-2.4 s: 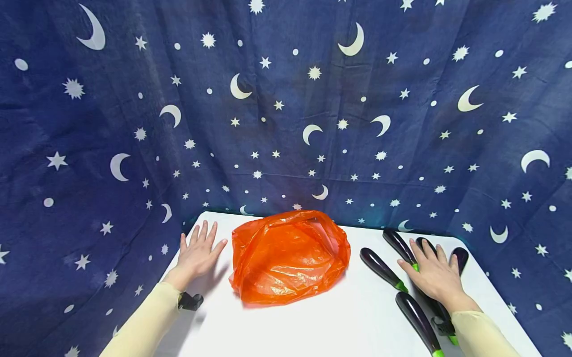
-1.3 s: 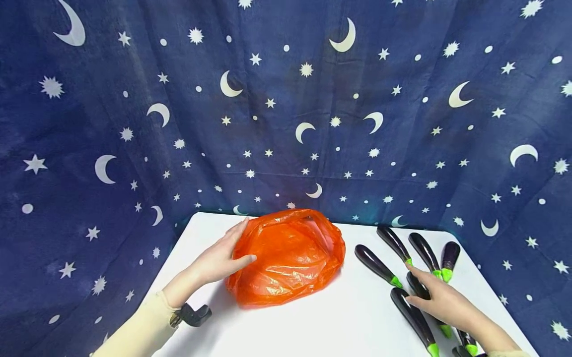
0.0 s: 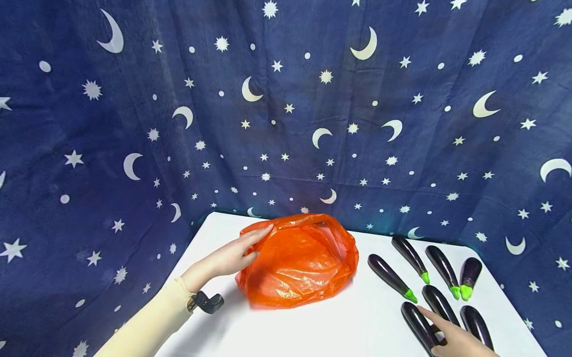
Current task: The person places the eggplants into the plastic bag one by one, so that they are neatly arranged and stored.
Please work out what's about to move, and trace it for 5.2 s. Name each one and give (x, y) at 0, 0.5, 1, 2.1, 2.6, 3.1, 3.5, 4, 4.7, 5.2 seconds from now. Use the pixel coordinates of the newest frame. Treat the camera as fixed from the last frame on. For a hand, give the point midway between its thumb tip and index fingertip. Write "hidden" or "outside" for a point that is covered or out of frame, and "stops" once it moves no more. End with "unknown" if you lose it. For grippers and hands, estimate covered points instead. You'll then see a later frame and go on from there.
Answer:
dark purple eggplant with green stem: (422, 330) (417, 328) (359, 283) (260, 257) (257, 260) stops
left hand: (267, 242) (268, 243) (265, 239) (267, 237) (266, 241) (259, 239) (255, 237) (256, 239) (260, 238) (255, 237)
right hand: (430, 336) (424, 331) (365, 278) (260, 249) (256, 252) (251, 256) (250, 258) (250, 262) (279, 259) (354, 258)

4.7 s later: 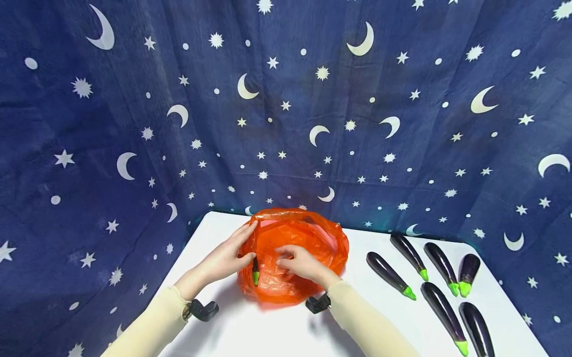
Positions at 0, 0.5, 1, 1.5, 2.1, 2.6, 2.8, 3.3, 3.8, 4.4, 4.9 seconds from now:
right hand: (277, 258) (352, 256) (387, 256) (394, 258) (394, 263) (393, 265) (393, 266) (393, 269) stops

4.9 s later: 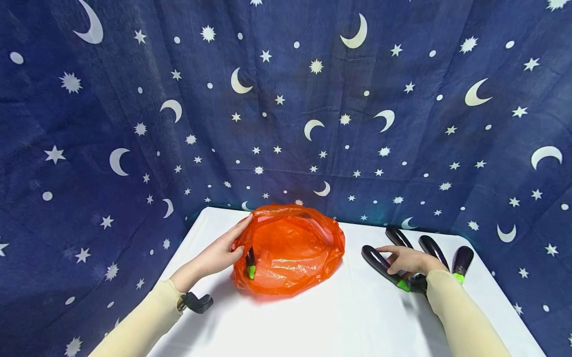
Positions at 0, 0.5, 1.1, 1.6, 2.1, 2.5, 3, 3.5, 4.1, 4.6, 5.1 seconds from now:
dark purple eggplant with green stem: (384, 267) (383, 267) (383, 267) (383, 266) (380, 258) (374, 251) (355, 249) (316, 256) (275, 245) (261, 243) (256, 249)
right hand: (387, 264) (386, 264) (385, 264) (386, 264) (384, 253) (380, 246) (359, 246) (320, 251) (279, 241) (261, 237) (256, 242)

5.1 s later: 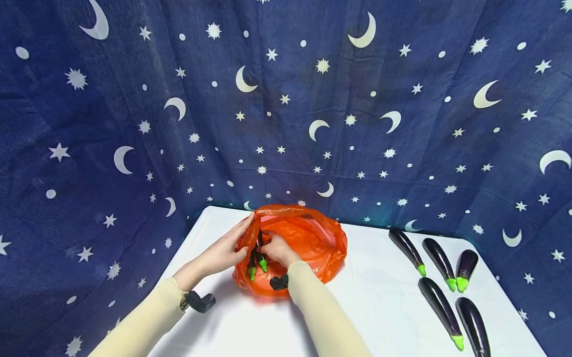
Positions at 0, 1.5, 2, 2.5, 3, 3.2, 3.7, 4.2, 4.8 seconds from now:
right hand: (259, 243) (288, 253) (327, 256) (362, 254) (402, 254) (419, 256) (455, 276) (481, 302) (487, 321)

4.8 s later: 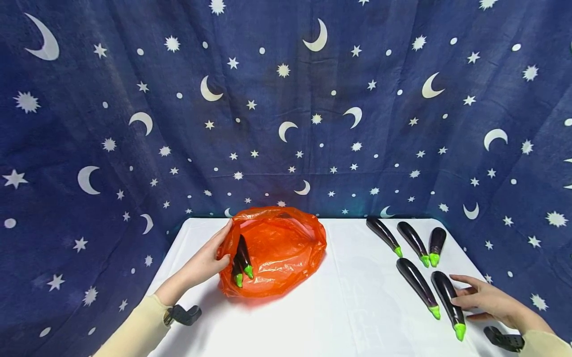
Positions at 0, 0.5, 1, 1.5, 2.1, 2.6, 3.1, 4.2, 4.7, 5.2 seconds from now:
dark purple eggplant with green stem: (449, 303) (447, 304) (447, 304) (447, 304) (445, 303) (445, 302) (448, 299) (381, 241) (314, 250) (262, 247)
right hand: (457, 291) (457, 295) (455, 296) (455, 296) (455, 295) (453, 295) (457, 292) (390, 235) (321, 242) (265, 239)

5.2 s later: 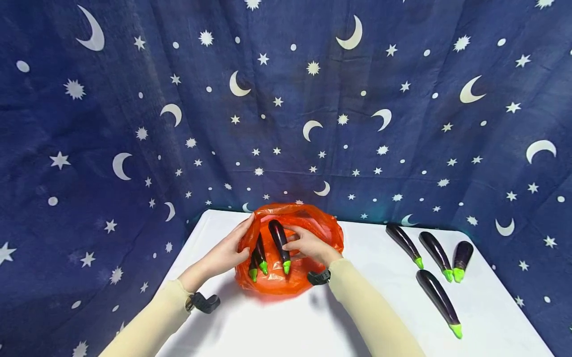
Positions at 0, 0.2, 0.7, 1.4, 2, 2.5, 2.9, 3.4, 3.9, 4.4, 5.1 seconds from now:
dark purple eggplant with green stem: (281, 245) (273, 240) (268, 241) (267, 245) stops
right hand: (283, 237) (274, 233) (269, 236) (267, 241) (271, 240) (280, 240) (287, 241) (308, 241) (353, 245) (393, 248) (434, 261)

